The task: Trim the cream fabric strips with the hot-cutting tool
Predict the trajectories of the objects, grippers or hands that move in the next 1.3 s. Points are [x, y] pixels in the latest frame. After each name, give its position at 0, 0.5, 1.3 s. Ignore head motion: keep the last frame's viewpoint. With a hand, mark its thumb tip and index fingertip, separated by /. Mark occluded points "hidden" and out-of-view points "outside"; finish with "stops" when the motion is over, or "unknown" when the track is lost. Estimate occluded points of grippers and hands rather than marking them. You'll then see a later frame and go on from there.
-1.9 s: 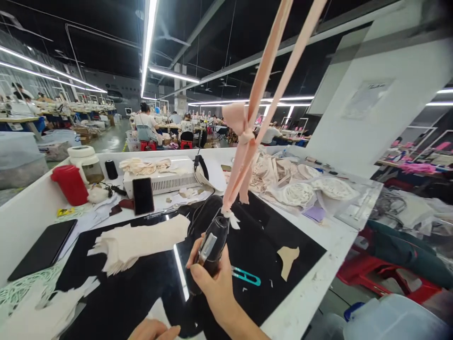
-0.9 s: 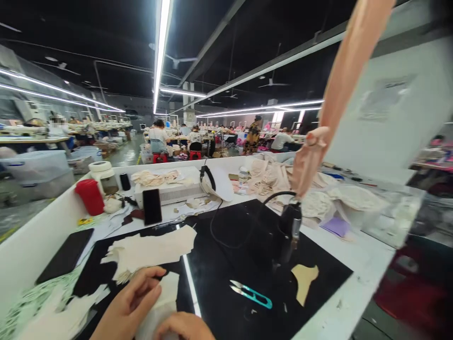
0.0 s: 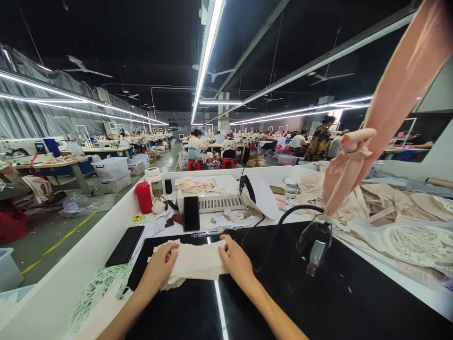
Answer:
left hand: [177, 250]/[179, 247] [160, 258]/[162, 253] [106, 313]/[114, 313]
right hand: [223, 247]/[219, 237] [196, 317]/[188, 303] outside

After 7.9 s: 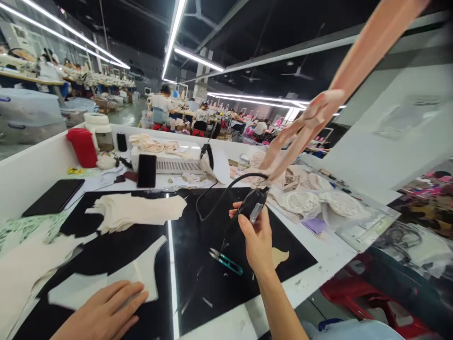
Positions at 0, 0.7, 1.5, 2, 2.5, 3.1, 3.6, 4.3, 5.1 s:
black hot-cutting tool: [251, 208] [197, 247] [196, 254] [194, 253] [194, 256] [194, 258] [193, 256] [194, 256] [191, 254]
left hand: [137, 309]/[151, 294] [148, 309]/[151, 317] [156, 303]/[157, 313] [157, 303]/[158, 312] [155, 298]/[154, 304] [150, 307]/[160, 307] [152, 303]/[157, 307] [156, 300]/[155, 309] [154, 301]/[155, 310]
right hand: [239, 214]/[247, 197] [177, 274]/[196, 220] [171, 284]/[189, 236] [169, 279]/[187, 236] [170, 283]/[187, 239] [170, 282]/[188, 239] [169, 281]/[188, 239] [170, 279]/[188, 239] [168, 275]/[187, 237]

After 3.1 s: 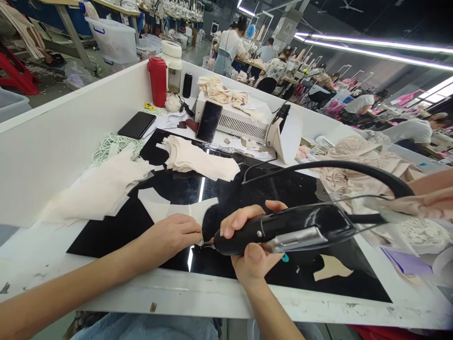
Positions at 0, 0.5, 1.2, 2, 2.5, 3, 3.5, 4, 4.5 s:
black hot-cutting tool: [282, 230] [282, 229] [282, 228] [278, 225] [278, 226] [276, 226] [275, 230] [296, 206] [283, 202]
cream fabric piece: [178, 211] [176, 212] [176, 211] [176, 210] [176, 210] [175, 209] [174, 214] [161, 229] [159, 228]
left hand: [195, 238]/[203, 242] [197, 236]/[201, 241] [200, 235]/[199, 241] [199, 235]/[199, 242] [199, 236]/[199, 242] [198, 236]/[197, 242] [191, 243]/[196, 250] [184, 254]/[199, 257] [201, 238]/[211, 231]
right hand: [248, 242]/[270, 206] [249, 240]/[268, 205] [249, 239]/[267, 206] [247, 234]/[266, 203] [244, 227]/[264, 203] [244, 233]/[265, 204] [237, 240]/[264, 205] [266, 204]/[292, 187] [252, 202]/[276, 185]

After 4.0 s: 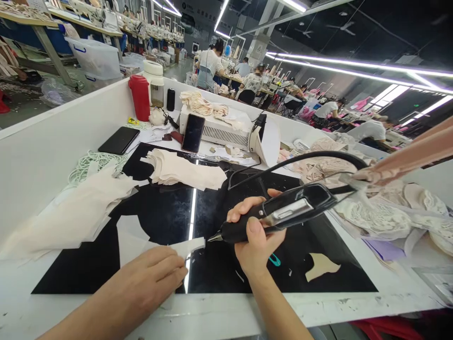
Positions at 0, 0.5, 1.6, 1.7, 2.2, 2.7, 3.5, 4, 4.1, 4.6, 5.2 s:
black hot-cutting tool: [275, 212] [263, 209] [269, 205] [264, 205] [266, 205] [265, 208] [270, 215] [275, 213] [269, 212] stops
left hand: [173, 275]/[190, 276] [192, 253]/[202, 244] [189, 247]/[198, 240] [189, 247]/[198, 240] [188, 248]/[199, 239] [189, 248]/[199, 239] [190, 250]/[200, 238] [180, 248]/[195, 244] [180, 248]/[195, 245] [174, 251]/[186, 256] [175, 251]/[193, 251]
right hand: [248, 212]/[270, 193] [235, 212]/[256, 192] [241, 206]/[260, 189] [239, 207]/[258, 189] [240, 207]/[259, 190] [237, 208]/[258, 191] [242, 218]/[262, 198] [244, 214]/[263, 196] [241, 212]/[260, 194] stops

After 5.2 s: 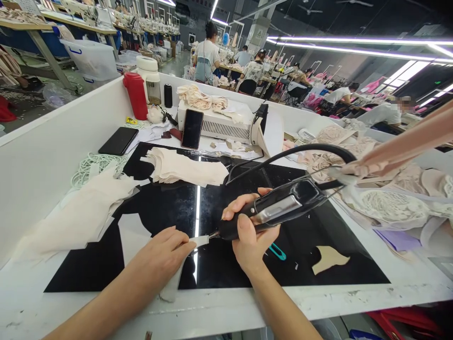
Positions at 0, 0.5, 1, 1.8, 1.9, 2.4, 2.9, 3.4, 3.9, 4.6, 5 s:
black hot-cutting tool: [270, 209] [250, 205] [261, 206] [258, 215] [255, 215] [268, 217] [272, 226] [280, 241] [282, 249] [253, 226] [243, 220]
cream fabric piece: [146, 243] [144, 244] [145, 244] [144, 244] [144, 244] [145, 245] [149, 245] [153, 245] stops
left hand: [178, 249]/[196, 248] [181, 248]/[197, 247] [179, 248]/[196, 248] [178, 251]/[195, 251] [178, 252]/[195, 251] [177, 251]/[194, 250] [160, 263]/[187, 245] [159, 263]/[185, 253] [192, 280]/[192, 256] [196, 284]/[193, 257] [193, 284]/[193, 257]
right hand: [238, 210]/[259, 193] [222, 208]/[242, 188] [231, 208]/[250, 190] [225, 221]/[245, 199] [227, 220]/[246, 199] [237, 222]/[256, 200] [237, 227]/[259, 206] [238, 241]/[263, 217] [236, 250]/[262, 224] [219, 229]/[240, 207] [210, 226]/[232, 202]

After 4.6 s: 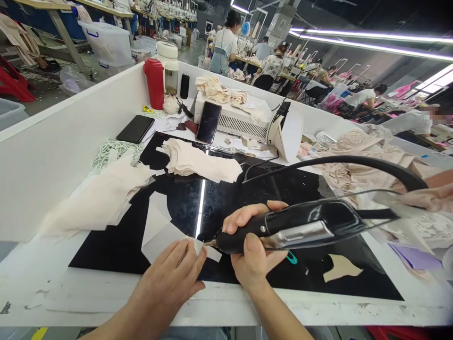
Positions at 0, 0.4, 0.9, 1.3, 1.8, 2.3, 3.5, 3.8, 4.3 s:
black hot-cutting tool: [285, 228] [275, 221] [276, 228] [272, 221] [258, 217] [269, 224] [312, 250] [302, 246] [305, 246]
cream fabric piece: [167, 235] [167, 234] [169, 233] [170, 234] [171, 234] [170, 234] [175, 234] [172, 237] [167, 244]
left hand: [206, 276]/[204, 249] [204, 275]/[204, 250] [199, 279]/[202, 254] [199, 280]/[201, 256] [197, 288]/[202, 257] [200, 285]/[202, 257] [175, 259]/[187, 241] [173, 262]/[186, 244] [199, 270]/[212, 271]
right hand: [246, 227]/[269, 207] [237, 223]/[260, 201] [234, 229]/[258, 208] [234, 224]/[258, 202] [222, 218]/[245, 199] [232, 224]/[254, 204] [277, 256]/[291, 222] [268, 253]/[283, 222] [269, 254]/[284, 221]

